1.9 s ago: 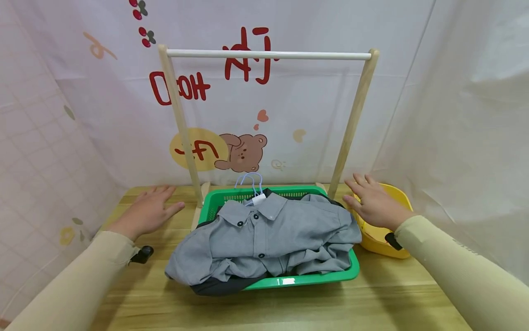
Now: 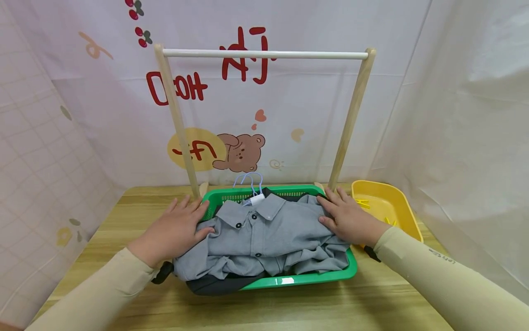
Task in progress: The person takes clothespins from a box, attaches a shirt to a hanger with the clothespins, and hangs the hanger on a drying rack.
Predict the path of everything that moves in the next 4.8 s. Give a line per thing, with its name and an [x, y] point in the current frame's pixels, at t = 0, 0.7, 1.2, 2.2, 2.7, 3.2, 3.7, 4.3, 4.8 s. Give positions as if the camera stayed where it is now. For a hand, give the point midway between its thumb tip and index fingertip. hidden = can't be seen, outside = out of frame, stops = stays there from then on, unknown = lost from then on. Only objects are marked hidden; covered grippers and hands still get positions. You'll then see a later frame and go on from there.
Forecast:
gray shirt on blue hanger: [261, 238] [260, 236] [260, 236] [260, 233] [261, 229] [262, 226] [263, 224] [263, 221] [263, 218]
left hand: [210, 218] [209, 216] [207, 216] [206, 211] [209, 196] [212, 188] [212, 182] [208, 179] [206, 174]
right hand: [320, 210] [321, 212] [320, 212] [326, 208] [324, 200] [326, 196] [328, 193] [331, 186] [332, 182]

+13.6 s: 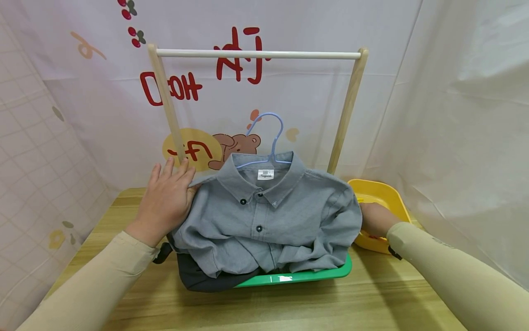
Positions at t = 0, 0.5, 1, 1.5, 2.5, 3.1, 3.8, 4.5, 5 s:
yellow clothespin: hidden [362, 196] [364, 179] [348, 171] [312, 171] [283, 175] [245, 183] [219, 185] [216, 184]

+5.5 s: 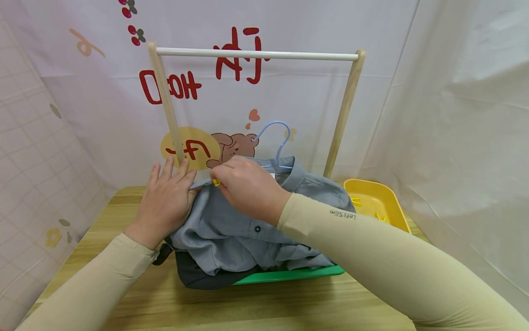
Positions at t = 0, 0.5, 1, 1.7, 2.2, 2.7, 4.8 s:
right hand: [215, 183] [215, 178] [214, 179] [225, 189] [248, 194] [283, 191] [377, 217]

